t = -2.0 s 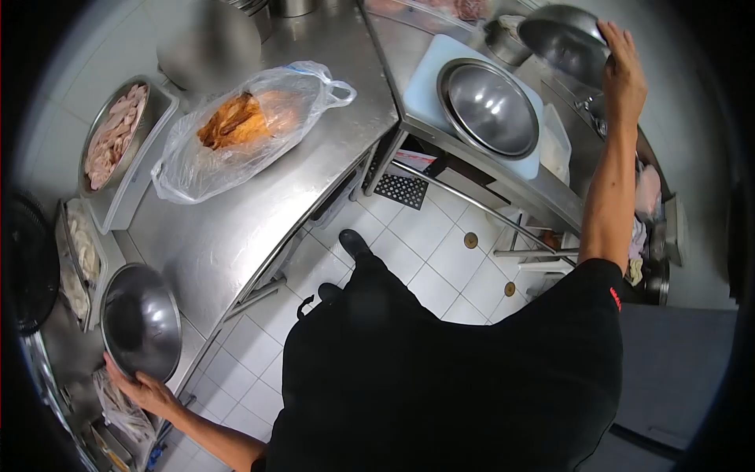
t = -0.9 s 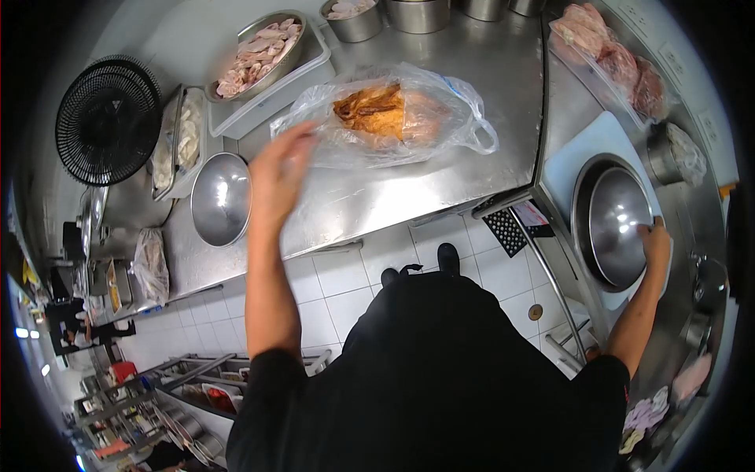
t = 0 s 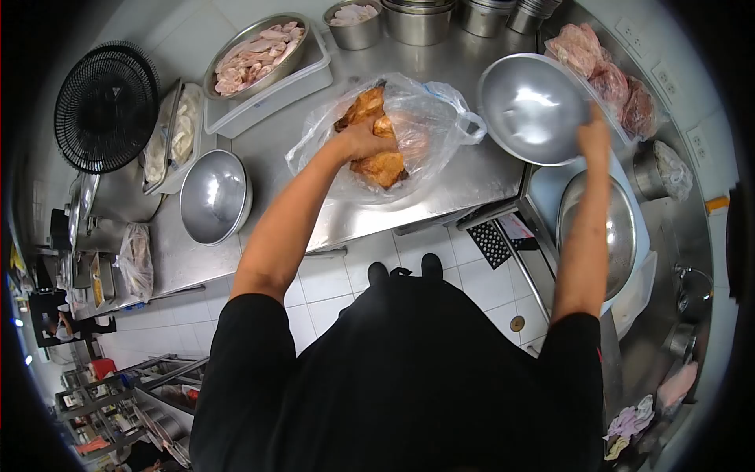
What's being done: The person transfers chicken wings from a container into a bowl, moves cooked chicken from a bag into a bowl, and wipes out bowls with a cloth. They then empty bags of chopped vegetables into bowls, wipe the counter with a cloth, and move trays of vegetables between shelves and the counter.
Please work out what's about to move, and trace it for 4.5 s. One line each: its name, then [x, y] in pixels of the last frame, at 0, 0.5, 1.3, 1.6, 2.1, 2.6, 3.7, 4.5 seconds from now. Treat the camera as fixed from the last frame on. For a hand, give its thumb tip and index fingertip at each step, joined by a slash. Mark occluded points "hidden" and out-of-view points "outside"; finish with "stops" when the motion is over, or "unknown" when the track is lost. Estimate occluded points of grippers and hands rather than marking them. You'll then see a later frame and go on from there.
steel mixing bowl: [537, 109] [502, 131] stops
whole roast chicken: [373, 139] [367, 150] [369, 157] [401, 107] [506, 120] [494, 127] stops
whole roast chicken: [408, 133] [408, 133] [408, 133] [408, 133] [408, 133] [408, 133] [340, 124] [554, 58]
clear plastic carrier bag: [383, 139] [366, 144] [380, 161] [380, 161] [380, 161] [349, 147] [334, 130] [342, 129]
left hand: [397, 150]/[376, 122] [376, 141]/[371, 133] [365, 150]/[365, 132] [388, 98]/[379, 61] [509, 103]/[502, 82] [338, 91]/[341, 73] [300, 142]/[298, 113] [285, 114]/[287, 93]
right hand: [589, 129]/[594, 102] [421, 138]/[411, 116] [415, 155]/[405, 141] [420, 137]/[440, 66] [517, 113]/[518, 97] [386, 152]/[372, 142] [364, 138]/[323, 95] [532, 65]/[565, 40]

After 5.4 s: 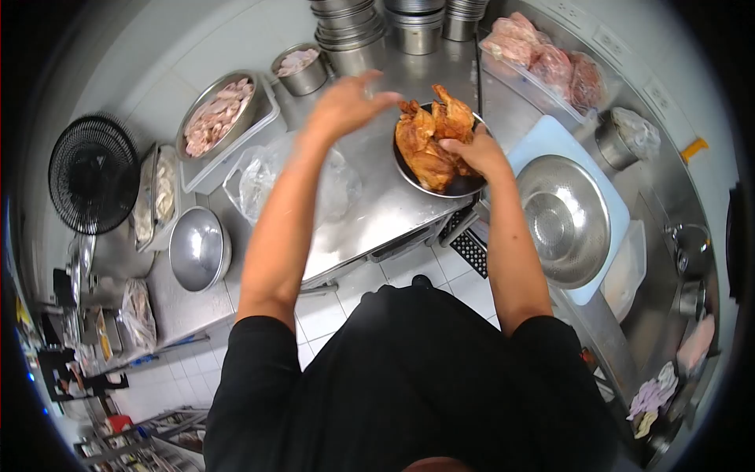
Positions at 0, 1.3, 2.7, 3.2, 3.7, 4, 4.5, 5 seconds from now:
steel mixing bowl: [204, 250] [204, 250] [204, 250] [204, 250] [204, 250] [204, 250] [410, 199] [495, 190]
steel mixing bowl: [197, 249] [197, 249] [197, 249] [197, 249] [197, 249] [197, 249] [404, 188] [490, 189]
steel mixing bowl: [442, 151] [442, 151] [429, 167] [293, 363] [249, 443] [236, 449] [228, 456] [222, 456]
large steel basin: [563, 221] [563, 221] [553, 208] [529, 166] [356, 151] [329, 183] [425, 210] [489, 191]
whole roast chicken: [422, 147] [422, 147] [421, 182] [300, 384] [257, 454] [247, 457] [242, 466] [234, 467]
whole roast chicken: [454, 127] [363, 169] [457, 169] [285, 355] [233, 438] [226, 438] [217, 444] [208, 452]
clear plastic carrier bag: [295, 185] [345, 300] hidden hidden hidden hidden hidden hidden
left hand: [391, 104]/[369, 80] [348, 289]/[356, 271] [401, 198]/[408, 197] [315, 393]/[318, 382] [273, 457]/[272, 448] [262, 460]/[260, 451] [255, 465]/[254, 455] [250, 468]/[247, 457]
right hand: [450, 142]/[477, 124] [366, 298]/[355, 278] [593, 248]/[606, 231] [567, 202]/[580, 179] [380, 176]/[389, 155] [281, 213]/[299, 188] [468, 203]/[484, 169] [524, 211]/[531, 195]

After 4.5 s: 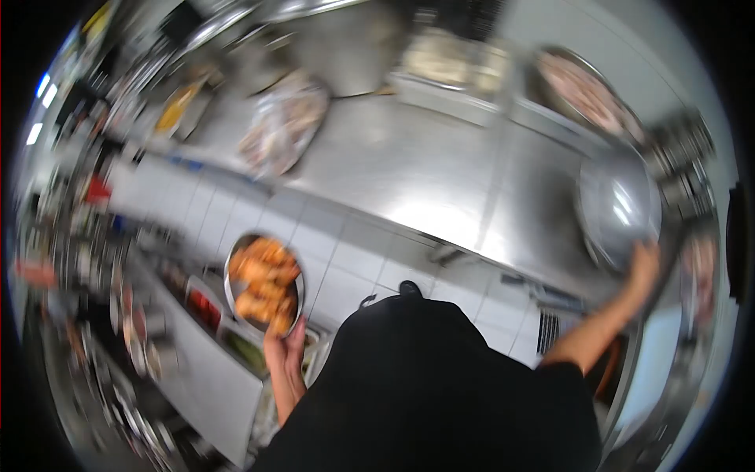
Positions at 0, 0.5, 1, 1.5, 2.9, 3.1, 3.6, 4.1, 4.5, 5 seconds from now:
steel mixing bowl: [615, 215] [628, 259] [361, 149] [167, 146] [123, 164] [125, 165] [114, 168] [97, 210] [90, 217] [90, 217]
steel mixing bowl: [621, 205] [628, 254] [353, 145] [164, 144] [121, 163] [123, 164] [112, 167] [96, 209] [88, 217] [88, 217]
steel mixing bowl: [264, 284] [254, 280] [187, 257] [147, 233] [109, 185] [112, 184] [103, 184] [99, 190] [100, 187] [110, 189]
large steel basin: [608, 230] [618, 261] [371, 155] [163, 156] [125, 167] [128, 168] [115, 171] [99, 214] [93, 220] [93, 220]
whole roast chicken: [265, 307] [245, 305] [175, 271] [136, 239] [104, 184] [109, 182] [101, 182] [100, 189] [97, 184] [107, 187]
whole roast chicken: [264, 263] [251, 260] [182, 239] [142, 220] [107, 181] [111, 179] [102, 181] [97, 190] [99, 184] [108, 187]
left hand: [279, 319]/[284, 308] [270, 317]/[277, 305] [202, 288]/[211, 280] [158, 255]/[166, 250] [111, 192]/[115, 190] [114, 190]/[118, 188] [106, 186]/[109, 187] [102, 189]/[104, 191] [101, 188]/[103, 189] [115, 191]/[116, 192]
right hand: [636, 240]/[645, 233] [629, 287]/[634, 284] [418, 137]/[454, 114] [172, 121]/[174, 111] [127, 150]/[129, 147] [130, 152]/[131, 150] [118, 156]/[119, 155] [96, 194]/[98, 196] [105, 180]/[108, 182] [109, 184]/[112, 187]

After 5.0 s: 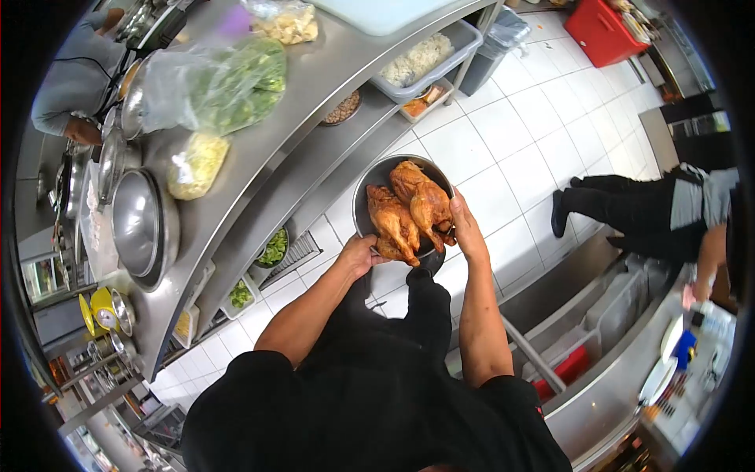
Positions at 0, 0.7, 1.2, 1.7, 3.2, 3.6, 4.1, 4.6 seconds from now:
steel mixing bowl: [139, 224] [139, 224] [139, 224] [139, 224] [130, 221] [106, 285] [124, 219] [129, 230]
steel mixing bowl: [134, 222] [134, 222] [134, 222] [134, 222] [119, 221] [97, 289] [107, 230] [78, 156]
steel mixing bowl: [405, 208] [388, 135] [380, 138] [380, 138] hidden hidden hidden hidden
whole roast chicken: [393, 222] [385, 140] hidden hidden hidden hidden hidden hidden
whole roast chicken: [423, 199] [398, 126] hidden hidden hidden hidden hidden hidden
purple cloth: [236, 21] [236, 21] [236, 21] [236, 21] outside [85, 131] [70, 160] [95, 194]
left hand: [378, 236]/[384, 229] [380, 150]/[384, 149] [400, 189]/[403, 181] [117, 275]/[109, 279] [119, 268]/[122, 274] [113, 322]/[114, 320] [86, 253]/[85, 246] [52, 198]/[57, 190]
right hand: [454, 200]/[453, 190] [472, 197]/[472, 194] [381, 170]/[375, 146] [283, 137]/[268, 99] outside [96, 89]/[79, 100] [76, 133]/[65, 131] [102, 182]/[96, 189]

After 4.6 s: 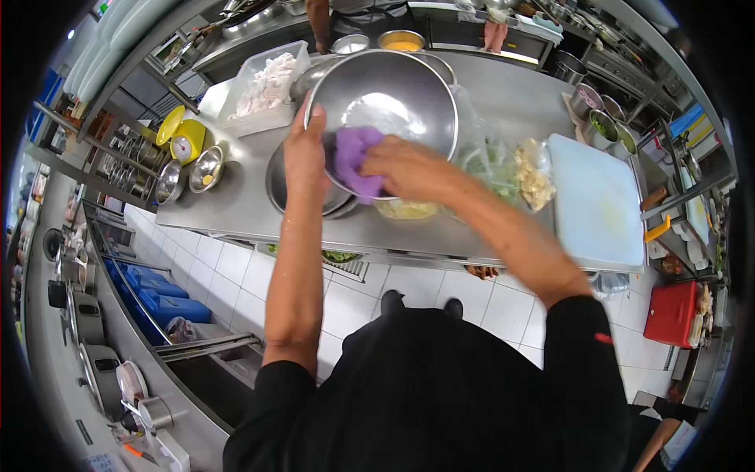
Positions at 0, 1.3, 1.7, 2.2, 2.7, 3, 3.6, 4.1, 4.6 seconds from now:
steel mixing bowl: [300, 179] [300, 179] [300, 179] [297, 152] [317, 128] [347, 125] [523, 116] [542, 117] [524, 106]
steel mixing bowl: [381, 120] [599, 181] [603, 190] stops
purple cloth: [357, 160] [609, 219] [647, 246] [535, 142] [305, 168] [345, 109] [545, 170] [641, 223] [646, 225]
left hand: [325, 106]/[324, 95] [582, 171]/[577, 157] [308, 151]/[279, 149] [256, 156]/[248, 141] [264, 141]/[268, 130] [287, 120]/[284, 117] [492, 93]/[473, 78] [524, 108]/[513, 109] [527, 143]/[517, 129]
right hand: [379, 172]/[364, 162] [615, 214]/[612, 199] [661, 237]/[660, 229] [548, 130]/[543, 116] [319, 179]/[315, 174] [360, 156]/[350, 144] [554, 180]/[541, 168] [638, 222]/[644, 212] [627, 177]/[633, 161]

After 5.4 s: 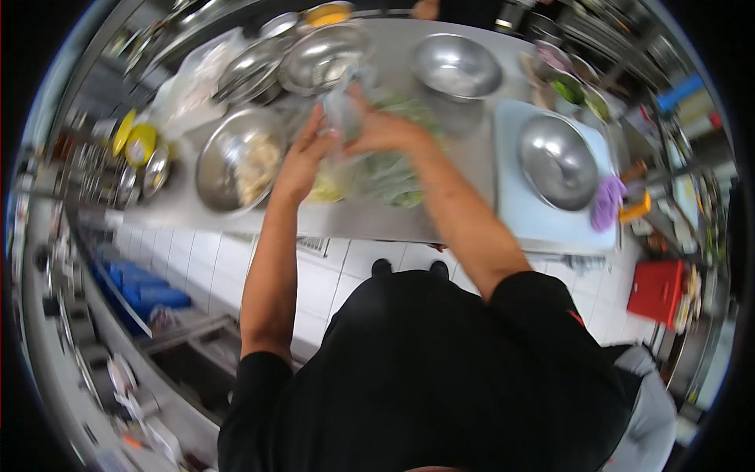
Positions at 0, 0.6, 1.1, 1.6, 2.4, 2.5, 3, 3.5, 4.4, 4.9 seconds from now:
steel mixing bowl: [558, 162] [558, 162] [558, 162] [558, 162] [558, 162] [558, 162] [558, 162] [558, 162] [574, 171] [586, 170]
clear plastic vegetable bag: [380, 142] [491, 120] [553, 154] [552, 141] [570, 126] [577, 131] [586, 130] [618, 133] [676, 249] [600, 135]
chopped green vegetables: [392, 168] [497, 161] [569, 170] [568, 164] [582, 181] [580, 180] [572, 178] [572, 178] [581, 178] [587, 172]
left hand: [331, 134]/[320, 108] [485, 91]/[502, 100] [593, 173]/[602, 137] [570, 90]/[550, 83] [600, 117]/[588, 92] [597, 140]/[586, 117] [632, 132]/[622, 123] [593, 115]/[582, 111] [584, 153]/[586, 144] [589, 171]/[590, 149]
right hand: [347, 146]/[357, 89] [611, 93]/[600, 81] [615, 204]/[616, 189] [614, 164]/[612, 157] [638, 110]/[631, 103] [654, 119]/[645, 110] [608, 139]/[612, 125] [639, 158]/[642, 146] [684, 249]/[688, 252] [621, 184]/[626, 184]

